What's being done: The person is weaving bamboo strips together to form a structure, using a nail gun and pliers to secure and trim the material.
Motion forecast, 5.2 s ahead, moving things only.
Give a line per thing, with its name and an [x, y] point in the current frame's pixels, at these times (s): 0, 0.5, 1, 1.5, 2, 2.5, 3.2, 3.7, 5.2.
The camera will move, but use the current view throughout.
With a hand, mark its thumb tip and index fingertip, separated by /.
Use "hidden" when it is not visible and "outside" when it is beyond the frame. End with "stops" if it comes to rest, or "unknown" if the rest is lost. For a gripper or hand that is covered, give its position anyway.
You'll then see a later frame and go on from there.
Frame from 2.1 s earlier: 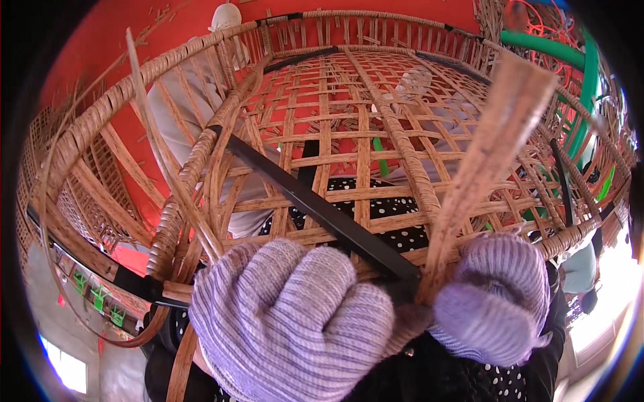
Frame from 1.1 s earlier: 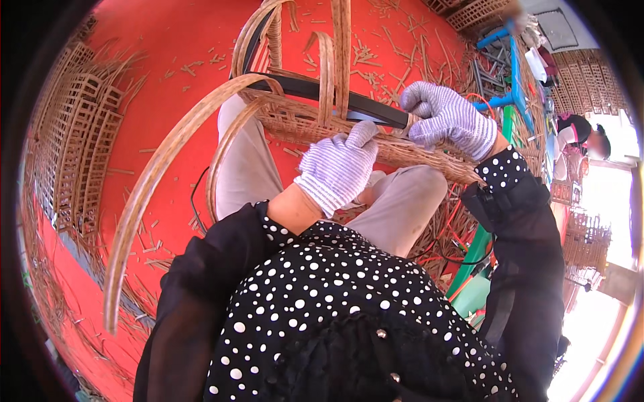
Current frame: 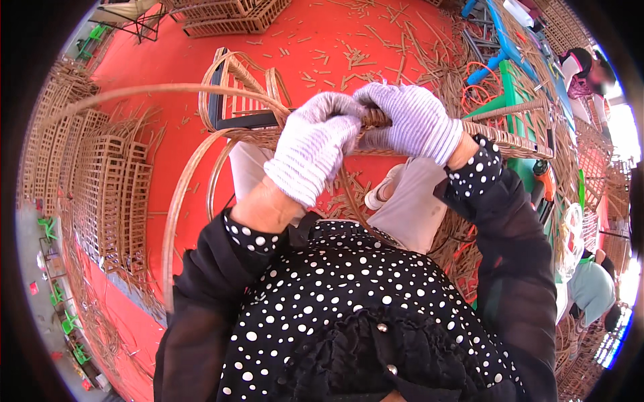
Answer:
woven bamboo basket with black metal frame: [362, 126] [369, 123] [371, 122] [367, 123] [365, 124] [360, 123] [364, 116] [376, 104] [372, 105]
left hand: [356, 119]/[359, 110] [344, 117]/[341, 74] [353, 125]/[360, 110] [340, 120]/[345, 111] [341, 123]/[341, 116] [335, 120]/[336, 114] [338, 86]/[335, 84] [335, 56]/[330, 56] [359, 70]/[354, 64]
right hand: [361, 139]/[357, 102] [349, 126]/[361, 90] [372, 130]/[369, 95] [366, 126]/[364, 105] [368, 128]/[369, 111] [369, 134]/[370, 106] [391, 114]/[386, 75] [378, 89]/[376, 58] [365, 86]/[366, 67]

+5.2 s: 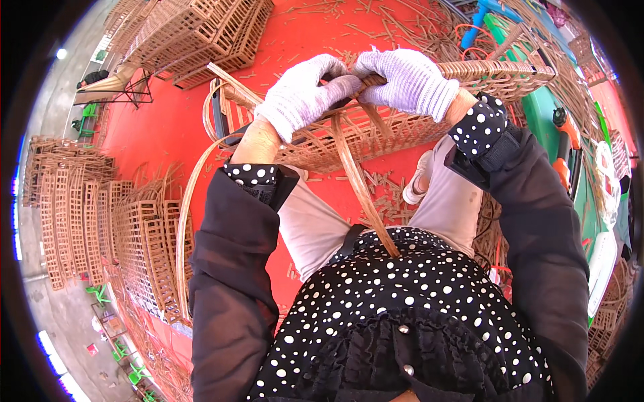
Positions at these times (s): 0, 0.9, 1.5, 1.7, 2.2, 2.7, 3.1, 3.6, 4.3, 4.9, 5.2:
woven bamboo basket with black metal frame: [377, 113] [368, 120] [365, 126] [368, 129] [361, 140] [365, 140] [365, 140] [372, 132] [372, 138] [357, 145] [351, 148]
left hand: [351, 83]/[345, 77] [346, 114]/[346, 103] [354, 128]/[349, 118] [357, 113]/[342, 104] [362, 122]/[349, 123] [358, 139]/[374, 127] [374, 122]/[369, 117] [338, 144]/[349, 160] [305, 49]/[313, 65] [392, 191]/[389, 183] [367, 178]/[358, 161]
right hand: [364, 96]/[358, 75] [364, 107]/[355, 90] [368, 119]/[358, 99] [368, 126]/[364, 102] [368, 136]/[359, 106] [376, 143]/[356, 100] [376, 139]/[358, 83] [379, 138]/[355, 82] [368, 154]/[359, 116] [373, 143]/[366, 126] [375, 142]/[367, 125]

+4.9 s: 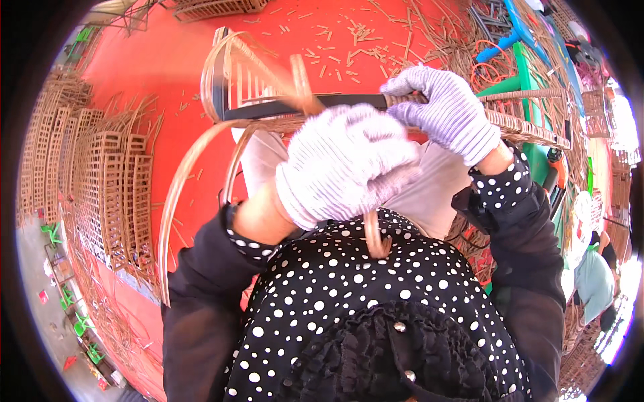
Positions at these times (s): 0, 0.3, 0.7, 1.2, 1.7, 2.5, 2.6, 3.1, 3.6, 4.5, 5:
woven bamboo basket with black metal frame: [372, 111] [363, 112] [363, 112] [377, 106] [380, 109] [388, 108] [387, 109] [403, 123] [405, 115] [446, 113] [430, 97]
orange and black nail gun: [555, 171] [555, 171] [555, 171] [555, 171] [555, 171] [555, 171] [555, 171] [555, 171] [555, 171] [555, 171] [555, 187]
left hand: [402, 167]/[403, 158] [372, 148]/[364, 128] [363, 147]/[359, 107] [388, 96]/[384, 97] [391, 104]/[398, 110] [367, 100]/[369, 93] [366, 97]/[367, 89] [392, 126]/[383, 127] [405, 123]/[398, 125] [396, 103]/[382, 109] [407, 102]/[400, 107]
right hand: [390, 113]/[388, 95] [391, 114]/[387, 94] [390, 111]/[384, 90] [403, 98]/[397, 82] [393, 101]/[387, 80] [364, 112]/[384, 91] [361, 117]/[386, 94] [388, 152]/[414, 124] [392, 151]/[416, 120] [498, 129]/[525, 114] [545, 178]/[549, 182]

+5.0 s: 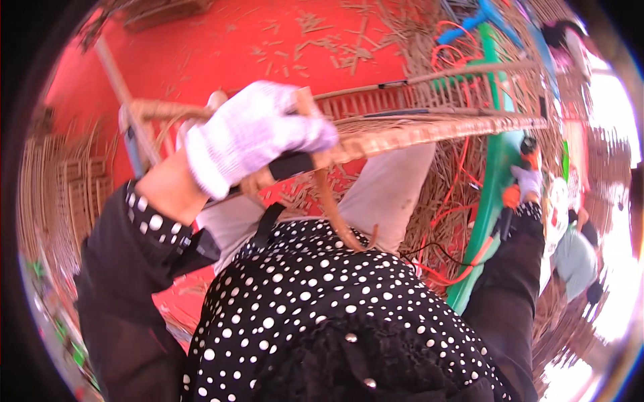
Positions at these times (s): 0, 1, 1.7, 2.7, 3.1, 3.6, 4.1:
woven bamboo basket with black metal frame: [352, 121] [301, 129] [292, 131] [400, 134] [414, 128] [431, 127] [430, 146]
orange and black nail gun: [523, 176] [479, 197] [467, 188] [521, 195] [516, 182] stops
red-handled cutting pliers: [509, 274] [509, 274] [509, 274] [509, 274] [509, 274] [509, 274] [551, 195]
left hand: [320, 135]/[315, 138] [359, 119]/[332, 126] [358, 124]/[334, 124] [283, 190]/[326, 153] [263, 166]/[299, 126] [249, 161]/[275, 122] [297, 166]/[301, 148]
right hand: [512, 166]/[517, 170] [475, 253]/[473, 234] [479, 245]/[476, 230] [512, 183]/[514, 184] [523, 244]/[528, 248] [493, 269]/[506, 254] [524, 197]/[546, 184]

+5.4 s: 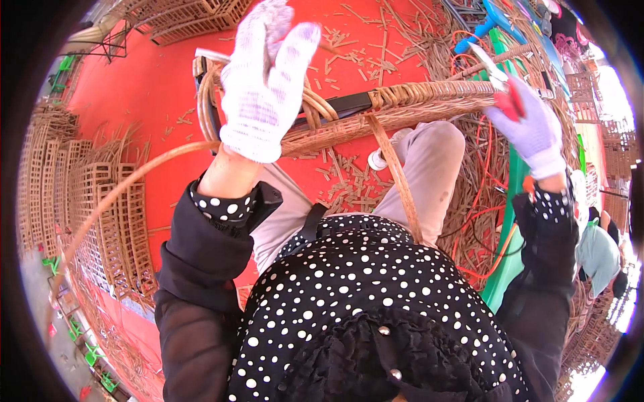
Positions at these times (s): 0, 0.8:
woven bamboo basket with black metal frame: [367, 111] [388, 96]
red-handled cutting pliers: [501, 85] [357, 93]
left hand: [311, 37]/[301, 12] [324, 104]/[332, 67]
right hand: [489, 110]/[508, 80] [375, 135]/[356, 122]

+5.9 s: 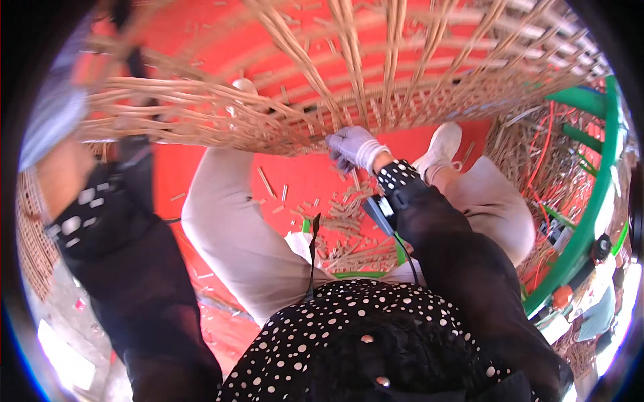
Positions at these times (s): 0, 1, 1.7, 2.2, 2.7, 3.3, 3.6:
woven bamboo basket with black metal frame: [332, 85] [328, 361] [342, 386] [371, 383] [346, 355] [324, 336] [319, 334]
left hand: outside [368, 374]/[310, 364] [370, 390]/outside [337, 379]/[369, 384] [315, 374]/[349, 367] [346, 350]/[360, 368] [271, 334]/[262, 334]
right hand: [332, 139]/[336, 152] outside unknown

